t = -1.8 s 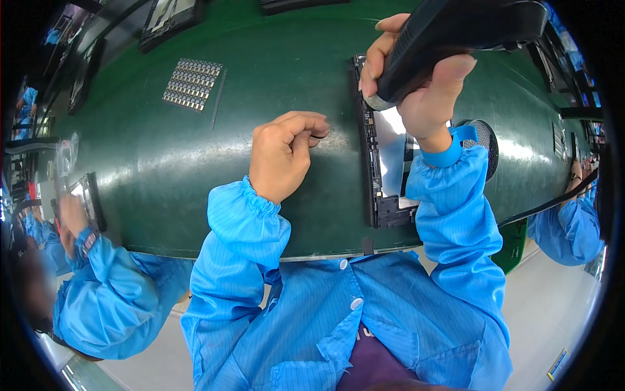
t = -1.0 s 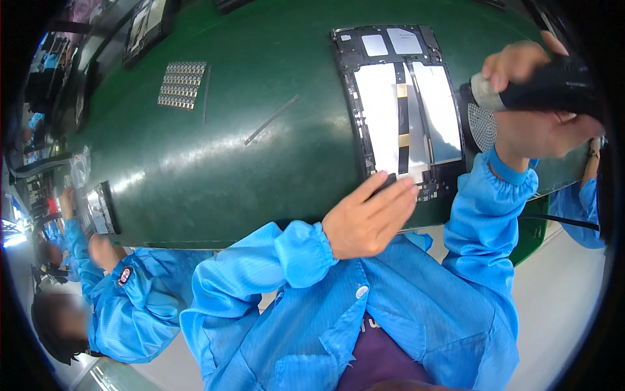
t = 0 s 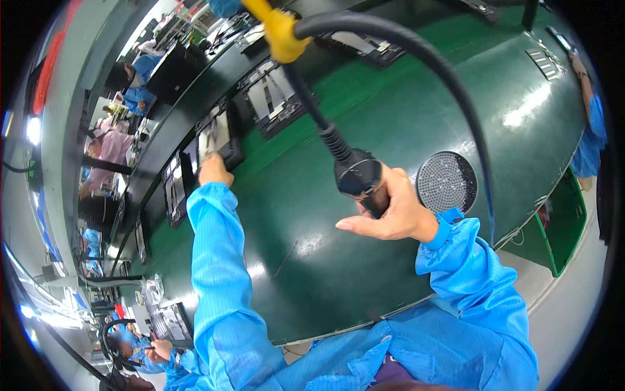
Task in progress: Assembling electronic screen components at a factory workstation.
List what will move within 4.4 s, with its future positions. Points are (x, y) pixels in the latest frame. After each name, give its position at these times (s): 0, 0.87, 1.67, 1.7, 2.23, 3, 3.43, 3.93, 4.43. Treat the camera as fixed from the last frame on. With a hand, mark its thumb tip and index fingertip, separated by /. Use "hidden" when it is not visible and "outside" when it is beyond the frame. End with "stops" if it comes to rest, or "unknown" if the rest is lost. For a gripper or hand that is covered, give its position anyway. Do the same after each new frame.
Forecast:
black electric screwdriver: (359, 178) (477, 118) (481, 117) (481, 117) (500, 130) (360, 187) (315, 167) (315, 166) (317, 173)
black and silver tablet screen assembly: (218, 137) (299, 227) (376, 214) (376, 214) (373, 222) stops
left hand: (221, 172)/(215, 160) (275, 283)/(273, 262) (394, 289)/(395, 270) (394, 289)/(397, 273) (336, 249)/(332, 241) (334, 210)/(331, 209) (333, 211)/(329, 213) (332, 211)/(331, 212) (299, 237)/(287, 225)
right hand: (342, 226)/(349, 186) (418, 130)/(434, 115) (438, 134)/(449, 117) (438, 134)/(449, 118) (455, 137)/(465, 113) (315, 211)/(308, 176) (284, 205)/(280, 180) (284, 204)/(285, 181) (286, 217)/(284, 194)

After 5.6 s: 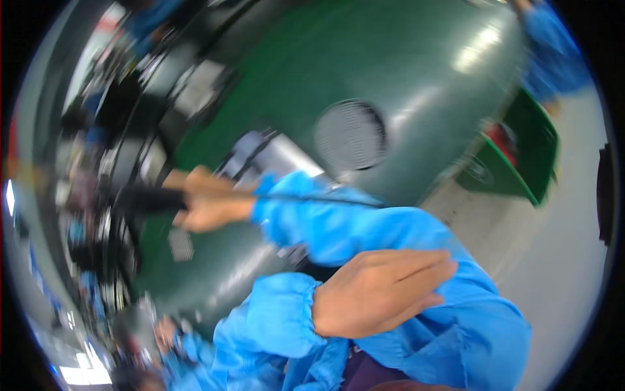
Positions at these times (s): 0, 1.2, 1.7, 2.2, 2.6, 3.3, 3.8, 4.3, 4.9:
black electric screwdriver: (156, 200) (190, 153) (191, 158) (259, 70) (326, 50) (316, 55) (188, 129) (174, 148) (177, 153)
sheet of small metal brackets: (181, 244) (181, 244) (212, 273) (223, 261) (243, 254) (221, 245) (227, 253) stops
left hand: (432, 293)/(447, 256) (182, 257)/(176, 249) (214, 286)/(199, 280) (201, 275)/(197, 269) (219, 258)/(215, 260) (237, 240)/(232, 242) (278, 233)/(271, 232) (249, 226)/(245, 222) (244, 231)/(244, 222)
right hand: (182, 219)/(168, 198) (190, 199)/(183, 176) (190, 204)/(191, 184) (221, 105)/(224, 53) (289, 86)/(295, 58) (285, 92)/(289, 68) (190, 171)/(175, 140) (184, 185)/(173, 163) (187, 188)/(176, 168)

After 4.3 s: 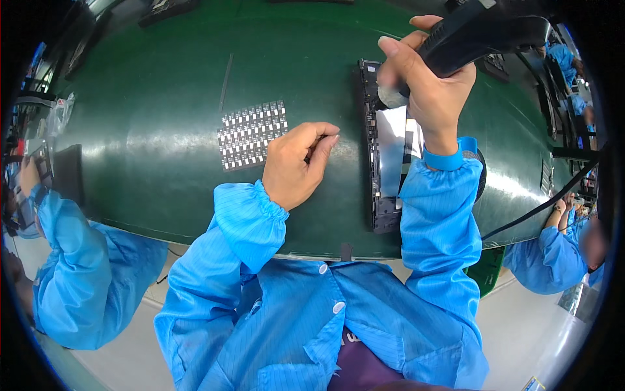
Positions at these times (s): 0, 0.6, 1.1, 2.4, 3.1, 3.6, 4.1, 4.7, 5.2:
black electric screwdriver: (464, 41) (454, 42) (495, 66) (480, 129) (545, 170) (531, 158) (529, 153) (540, 156) (509, 105)
black and silver tablet screen assembly: hidden hidden hidden outside (393, 143) (407, 164) (398, 158) stops
left hand: (332, 140)/(331, 131) (317, 137)/(332, 131) (316, 138)/(327, 127) outside (319, 192)/(349, 170) (392, 168)/(400, 124) (381, 155)/(385, 148) (362, 128)/(356, 124) (366, 123)/(363, 118)
right hand: (387, 44)/(408, 20) (381, 48)/(402, 25) (458, 45)/(451, 19) (464, 142)/(454, 114) (517, 141)/(526, 138) (508, 136)/(519, 134) (506, 132)/(516, 131) (515, 132)/(529, 119) (429, 82)/(458, 59)

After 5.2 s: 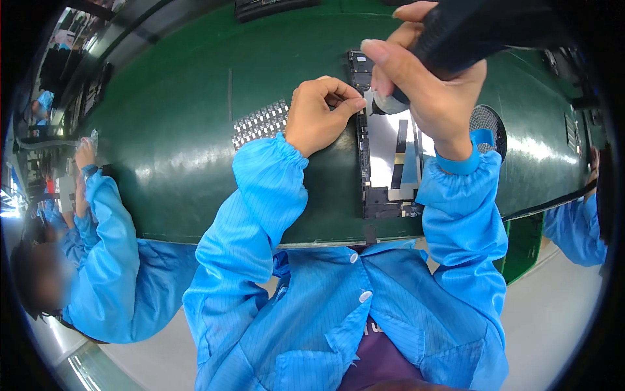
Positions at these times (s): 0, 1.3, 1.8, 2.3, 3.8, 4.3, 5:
black electric screwdriver: (469, 41) (457, 31) (581, 119) (554, 105) (456, 25) (454, 22) (505, 47)
sheet of small metal brackets: (261, 125) (271, 131) (277, 137) (292, 126) (267, 126) stops
left hand: (359, 105)/(356, 101) (245, 138)/(234, 117) (251, 127)/(243, 115) (293, 139)/(289, 139) (318, 129)/(316, 121) (318, 122)/(316, 114) (334, 147)/(341, 131)
right hand: (371, 47)/(400, 14) (372, 38)/(391, 11) (552, 92)/(563, 74) (526, 80)/(538, 79) (383, 35)/outside (373, 46)/(389, 16) (445, 25)/(465, 0)

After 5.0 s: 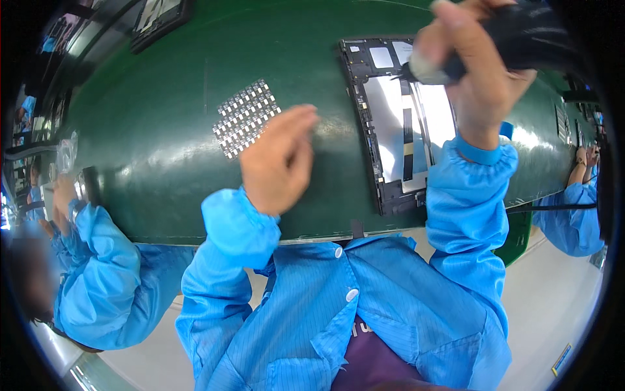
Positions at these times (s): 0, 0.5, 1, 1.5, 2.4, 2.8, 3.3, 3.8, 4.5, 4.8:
black electric screwdriver: (503, 41) (531, 115) (443, 97) (527, 89) (537, 115) (533, 113) (538, 112) (544, 113) (508, 50) (409, 5)
black and silver tablet screen assembly: (402, 125) (401, 28) outside stops
black and silver tablet screen assembly: outside outside outside outside (379, 112) (400, 114) (391, 115) (375, 115) stops
left hand: (311, 141)/(318, 125) (371, 92)/(381, 64) (225, 5)/outside (159, 10)/outside (398, 192)/(411, 157) (375, 118)/(386, 78) (338, 67)/(332, 41) (297, 100)/(295, 89) (329, 84)/(321, 82) (331, 84)/(321, 85)
right hand: (437, 13)/outside (451, 104)/(482, 72) (385, 105)/(407, 75) (467, 83)/(482, 65) (503, 92)/(516, 87) (499, 91)/(511, 88) (506, 92)/(517, 91) (511, 93)/(522, 88) (422, 36)/outside (320, 30)/outside

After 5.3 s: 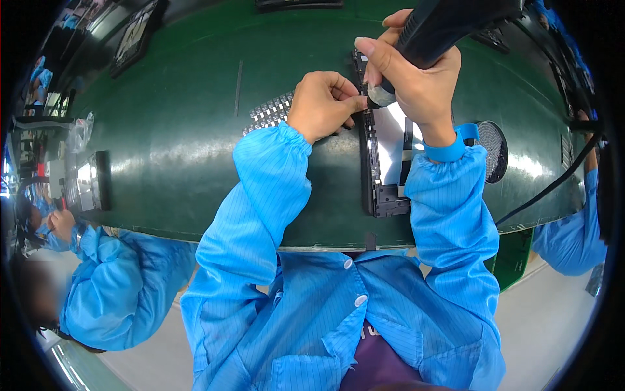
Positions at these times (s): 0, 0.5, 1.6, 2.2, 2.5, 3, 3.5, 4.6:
black electric screwdriver: (437, 34) (441, 33) (548, 137) (554, 138) (547, 89) outside outside (509, 80)
black and silver tablet screen assembly: (395, 135) (395, 135) (395, 135) (395, 135) (395, 135) (395, 135) (395, 135) (300, 26)
sheet of small metal brackets: (270, 115) (281, 127) (293, 121) (285, 108) (220, 106) stops
left hand: (364, 101)/(355, 102) (264, 117)/(256, 99) (291, 122)/(286, 117) (298, 126)/(298, 119) (340, 129)/(342, 121) (278, 90)/(279, 84) (261, 97)/(275, 86) (304, 86)/(308, 59)
right hand: (363, 45)/(381, 25) (354, 55)/(371, 34) (522, 116)/(533, 115) (519, 111)/(534, 107) (497, 68)/(509, 24) outside (325, 15)/outside (542, 115)/(465, 41)

